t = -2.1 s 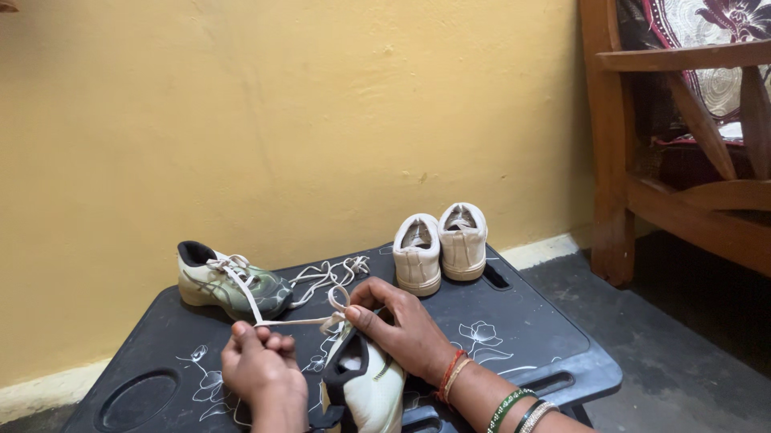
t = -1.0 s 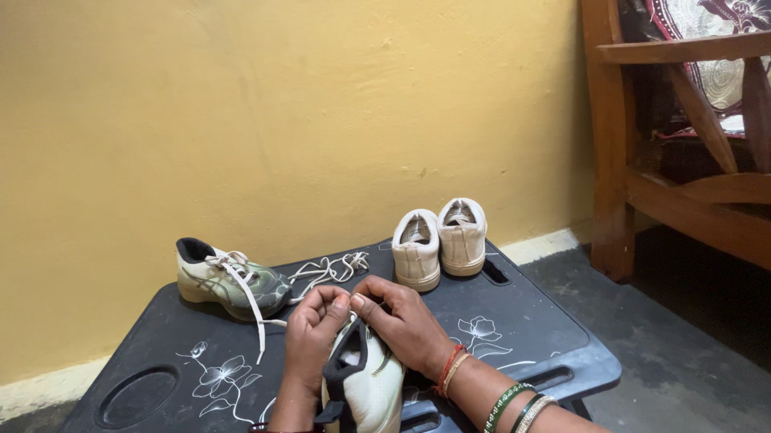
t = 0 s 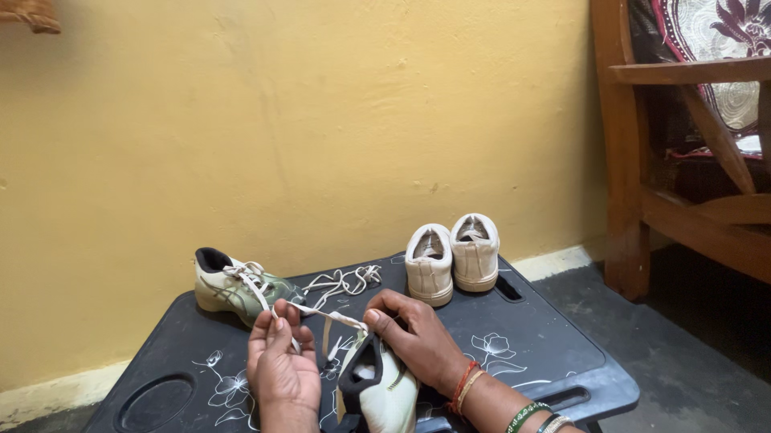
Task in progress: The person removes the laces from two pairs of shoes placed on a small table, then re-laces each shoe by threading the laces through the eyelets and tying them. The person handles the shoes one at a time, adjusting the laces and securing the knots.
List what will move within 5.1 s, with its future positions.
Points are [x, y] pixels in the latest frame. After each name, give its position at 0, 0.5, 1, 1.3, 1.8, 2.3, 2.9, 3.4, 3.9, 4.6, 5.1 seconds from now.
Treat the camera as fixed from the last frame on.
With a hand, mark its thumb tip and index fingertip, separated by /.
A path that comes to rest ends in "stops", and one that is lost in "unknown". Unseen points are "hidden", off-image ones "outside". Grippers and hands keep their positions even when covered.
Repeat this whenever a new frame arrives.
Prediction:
white and green sneaker: [377, 385] [381, 388] [380, 391] [386, 389] [382, 377] [382, 366] [382, 357] [389, 362] [390, 368] [383, 371] [385, 375]
white shoelace of the sneaker: [335, 316] [356, 325] [369, 318] [377, 312] [370, 322] [356, 335] [348, 320] [382, 319] [384, 317] [368, 300] [367, 304]
left hand: [280, 320]/[266, 313] [338, 300]/[337, 294] [355, 307]/[364, 326] [371, 317]/[376, 323] [354, 314]/[373, 320] [333, 305]/[349, 328] [303, 306]/[320, 334] [367, 312]/[358, 320] [377, 326]/[378, 335] [357, 309]/[366, 320] [358, 307]/[366, 319]
right hand: [368, 314]/[371, 323] [367, 326]/[367, 332] [379, 312]/[383, 321] [382, 305]/[382, 315] [379, 308]/[363, 290] [377, 316]/[371, 329] [383, 300]/[398, 309] [394, 293]/[393, 301] [389, 293]/[395, 294] [369, 313]/[379, 303] [373, 312]/[378, 312]

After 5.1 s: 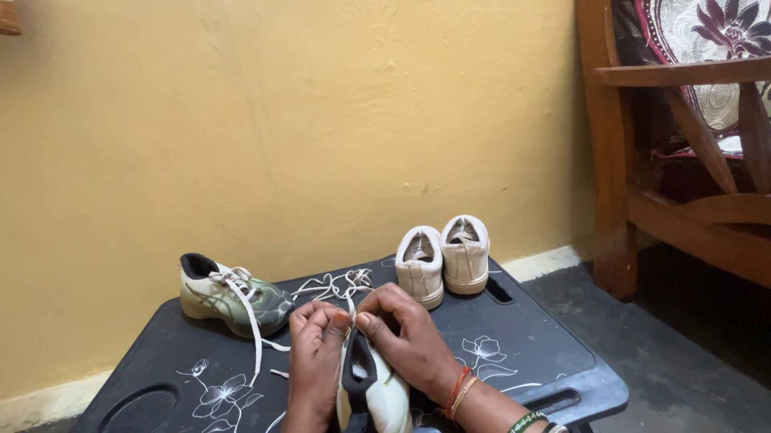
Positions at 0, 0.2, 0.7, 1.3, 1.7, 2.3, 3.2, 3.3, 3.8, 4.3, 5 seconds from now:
white and green sneaker: [371, 382] [372, 384] [374, 384] [376, 385] [376, 384] [376, 385] [379, 365] [379, 365] [378, 385] [378, 400] [384, 408]
white shoelace of the sneaker: [352, 310] [353, 308] [357, 311] [363, 315] [362, 314] [363, 313] [350, 319] [348, 319] [339, 326] [352, 339] [372, 337]
left hand: [343, 313]/[351, 325] [346, 312]/[354, 323] [343, 314]/[352, 321] [348, 316]/[353, 326] [347, 316]/[352, 325] [355, 318]/[358, 325] [235, 335]/[265, 341] [249, 327]/[271, 329] [322, 303]/[274, 283] [368, 345]/[369, 308] [369, 359]/[348, 313]
right hand: [357, 319]/[362, 319] [355, 321]/[365, 323] [368, 302]/[375, 296] [380, 311]/[389, 317] [377, 317]/[383, 323] [376, 323]/[369, 307] [406, 286]/[414, 272] [404, 288]/[413, 271] [360, 325]/[352, 325] [367, 346]/[348, 333] [374, 345]/[357, 333]

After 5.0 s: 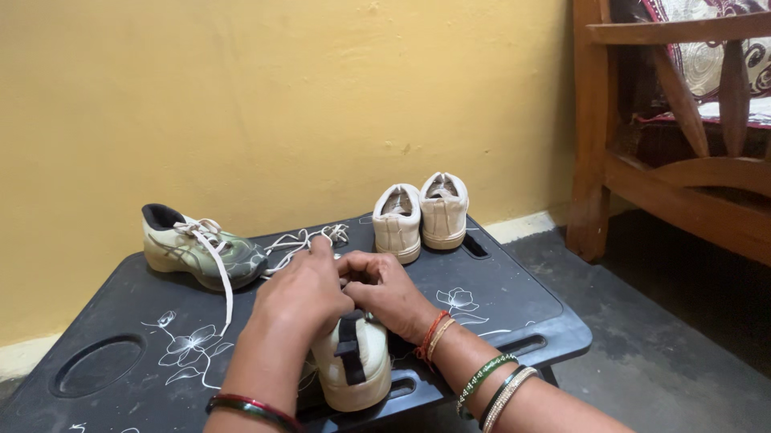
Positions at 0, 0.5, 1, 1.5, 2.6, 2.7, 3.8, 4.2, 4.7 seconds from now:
white and green sneaker: [353, 354] [349, 342] [320, 279] [303, 247] [343, 260] [346, 261] [326, 312] [326, 328] [323, 327]
white shoelace of the sneaker: [341, 284] [331, 286] [310, 256] [303, 249] [329, 263] [329, 263] [321, 272] [330, 278] [328, 273]
left hand: [337, 304]/[317, 261] [311, 293]/[307, 271] [289, 289]/[287, 237] [314, 292]/[294, 252] [310, 307]/[318, 267] [308, 303]/[317, 267] [306, 265]/[302, 261] [305, 285]/[321, 272] [317, 285]/[324, 266]
right hand: [342, 291]/[325, 279] [335, 312]/[317, 277] [342, 278]/[342, 262] [329, 282]/[333, 259] [331, 264]/[342, 263] [345, 270]/[353, 263] [336, 287]/[334, 276] [330, 282]/[330, 288] [335, 281]/[334, 280]

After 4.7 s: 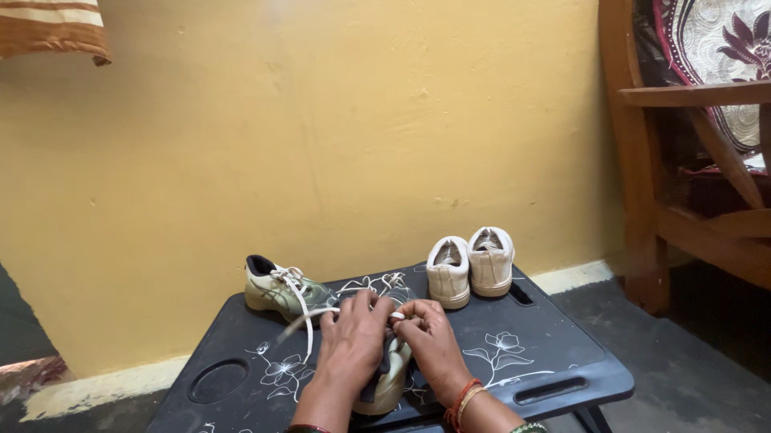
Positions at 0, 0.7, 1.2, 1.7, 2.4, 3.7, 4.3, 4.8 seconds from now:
white and green sneaker: [385, 363] [376, 365] [374, 369] [370, 366] [372, 373] [367, 368] stops
white shoelace of the sneaker: [393, 316] [370, 316] [388, 325] [351, 319] [369, 307] [348, 327] [314, 328] [352, 333]
left hand: [384, 326]/[390, 310] [344, 308]/[361, 321] [387, 313]/[375, 332] [319, 302]/[338, 319] [392, 323]/[373, 343] [328, 300]/[334, 325] [243, 311]/[257, 322] [351, 332]/[337, 327]
right hand: [398, 323]/[397, 323] [384, 328]/[381, 321] [382, 329]/[381, 323] [387, 333]/[379, 332] [381, 329]/[380, 328] [381, 333]/[376, 336] stops

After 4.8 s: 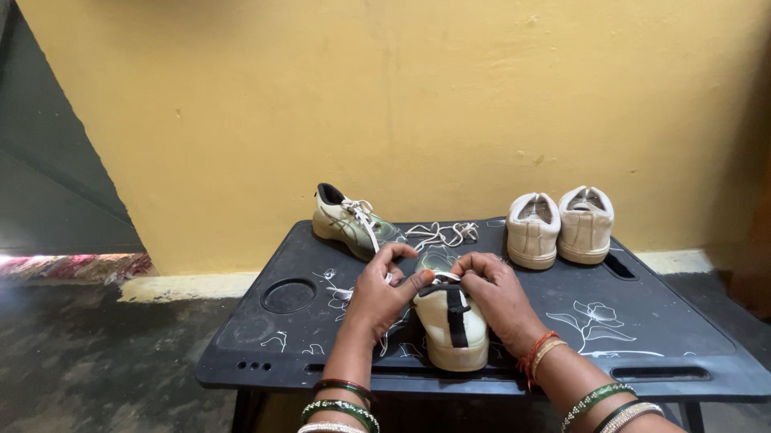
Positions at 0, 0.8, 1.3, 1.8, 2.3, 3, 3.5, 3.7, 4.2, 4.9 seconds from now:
white shoelace of the sneaker: [434, 278] [428, 268] [432, 265] [433, 276] [435, 270] [391, 279] [429, 280] [441, 280] [442, 280] [432, 287]
left hand: [434, 276]/[417, 270] [416, 253]/[408, 268] [433, 264]/[419, 259] [445, 289]/[438, 268] [440, 272]/[437, 263] [349, 251]/[354, 257] [397, 267]/[391, 236] [434, 270]/[437, 263] [444, 283]/[433, 286] [437, 295]/[427, 280]
right hand: [464, 279]/[456, 283] [462, 280]/[451, 281] [456, 280]/[455, 279] [451, 286]/[454, 277] [454, 279]/[454, 267] [450, 277]/[448, 274] [453, 275]/[450, 270] [461, 276]/[451, 276] [458, 274]/[453, 278] [459, 272]/[458, 275]

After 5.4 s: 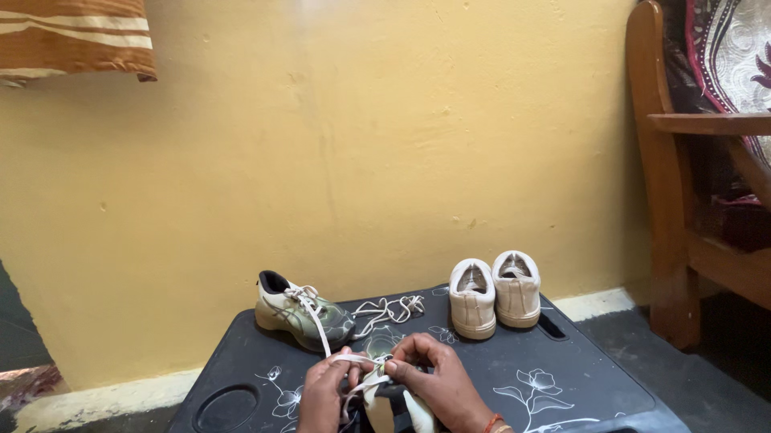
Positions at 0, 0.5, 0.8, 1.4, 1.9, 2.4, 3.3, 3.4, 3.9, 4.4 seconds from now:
white and green sneaker: [393, 397] [390, 399] [388, 400] [400, 400] [403, 401] [399, 405] [400, 407] [403, 407] [400, 413] [398, 414]
white shoelace of the sneaker: [366, 366] [362, 370] [364, 366] [369, 350] [415, 319] [415, 330] [397, 356] [396, 355] [394, 360] [389, 361]
left hand: [346, 347]/[370, 361] [340, 349]/[366, 342] [344, 346]/[370, 338] [394, 368]/[370, 329] [392, 371]/[371, 334] [366, 351]/[359, 331] [381, 367]/[380, 363] [385, 368]/[380, 367] [389, 373]/[384, 366] [390, 376]/[385, 373]
right hand: [390, 367]/[395, 365] [395, 382]/[392, 359] [390, 384]/[387, 360] [392, 326]/[388, 340] [452, 240]/[439, 241] [478, 262]/[476, 245] [394, 365]/[385, 358] [405, 371]/[389, 355] [396, 379]/[396, 364] [407, 375]/[400, 367]

